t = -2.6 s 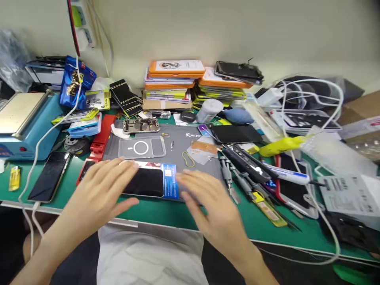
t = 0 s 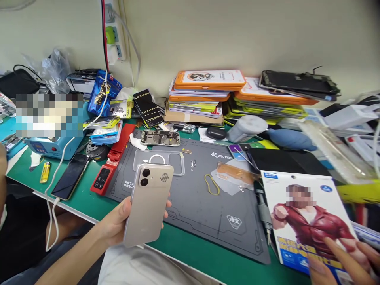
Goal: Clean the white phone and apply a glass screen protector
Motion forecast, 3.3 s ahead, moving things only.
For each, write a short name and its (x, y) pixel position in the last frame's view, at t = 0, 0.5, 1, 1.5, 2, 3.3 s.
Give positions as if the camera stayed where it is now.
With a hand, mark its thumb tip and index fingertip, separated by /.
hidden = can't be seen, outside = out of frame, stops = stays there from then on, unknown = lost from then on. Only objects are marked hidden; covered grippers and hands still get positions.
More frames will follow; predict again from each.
white smartphone: (148, 205) (149, 202) (165, 194) (174, 192) (168, 191) (168, 191)
white drawer: hidden hidden hidden (191, 267) outside outside
left hand: (126, 202)/(164, 194) (148, 182)/(162, 188) (174, 198)/(179, 182) (178, 201)/(180, 178) outside (211, 274)/(217, 263)

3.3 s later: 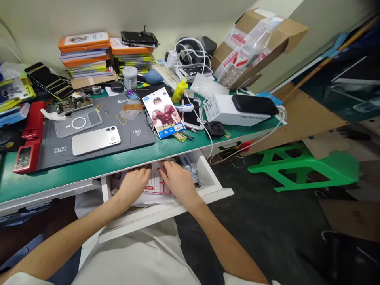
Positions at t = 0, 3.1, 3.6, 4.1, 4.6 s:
white cleaning cloth: hidden hidden (111, 134) (106, 136) (121, 147)

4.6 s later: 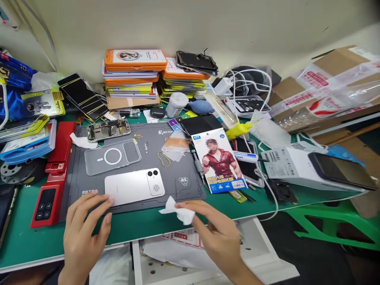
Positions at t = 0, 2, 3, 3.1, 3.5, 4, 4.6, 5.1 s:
white cleaning cloth: (178, 211) (161, 200) (150, 185) (152, 189) (150, 190) (131, 195) (128, 194) (130, 197)
yellow squeeze bottle: (239, 131) hidden (199, 202) (198, 202) (200, 211) (177, 212) (171, 220) (67, 208)
left hand: (106, 212)/(113, 203) (154, 185)/(159, 186) (144, 190)/(144, 181) (147, 194)/(147, 181) (145, 193)/(143, 179) (117, 198)/(120, 188) (156, 245)/(147, 208) (79, 205)/(65, 197)

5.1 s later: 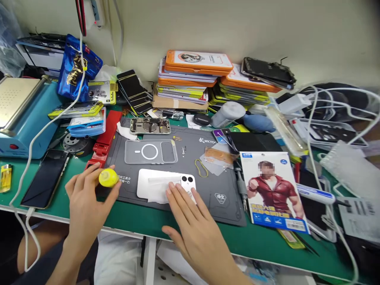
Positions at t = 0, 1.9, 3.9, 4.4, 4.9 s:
white cleaning cloth: (163, 190) (181, 182) (196, 197) (229, 209) (190, 195)
yellow squeeze bottle: (107, 180) (109, 166) stops
left hand: (116, 182)/(108, 171) (96, 185)/(69, 166) unknown
right hand: (160, 222)/(165, 190) (166, 207)/(179, 182) (219, 220)/(203, 202) (240, 217)/(229, 197) (192, 208)/(184, 190)

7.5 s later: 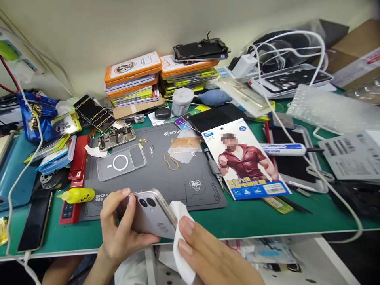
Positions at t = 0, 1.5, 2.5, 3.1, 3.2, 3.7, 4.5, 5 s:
white smartphone: (148, 214) (130, 207) (140, 199) (140, 209) (144, 212) (146, 198) (148, 197) (151, 198)
white cleaning cloth: (183, 239) (186, 237) (176, 233) (247, 218) (246, 220) (237, 209) (193, 202) hidden
left hand: (156, 235)/(133, 197) (99, 211)/(116, 175) (101, 190)/(128, 180) (122, 184)/(149, 187) (129, 180)/(150, 193) (148, 173)/(152, 181) (156, 215)/(154, 179) (131, 216)/(124, 181)
right hand: (188, 247)/(171, 235) (199, 246)/(190, 233) (177, 249)/(167, 261) (264, 209)/(251, 206) (260, 206)/(247, 205) (232, 186)/(218, 194) (193, 193)/(186, 192) (188, 195)/(181, 193)

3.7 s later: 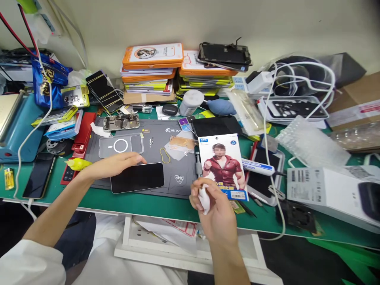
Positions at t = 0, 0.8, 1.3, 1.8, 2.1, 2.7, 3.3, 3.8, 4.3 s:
white cleaning cloth: (204, 199) (174, 188) hidden hidden hidden (128, 179) (128, 171) (126, 169) (124, 169)
left hand: (145, 159)/(146, 166) (143, 192)/(148, 165) (122, 189)/(122, 161) (124, 189)/(121, 162) (122, 189)/(120, 166) (120, 187)/(114, 163) (117, 184)/(116, 172) (118, 185)/(117, 177) (117, 182)/(116, 177)
right hand: (207, 183)/(195, 186) (176, 182)/(171, 180) (172, 183)/(166, 180) (145, 193)/(144, 189) (126, 190)/(125, 185) (126, 173)/(123, 172) (125, 167)/(122, 168) (123, 165)/(122, 167) (121, 164)/(121, 168)

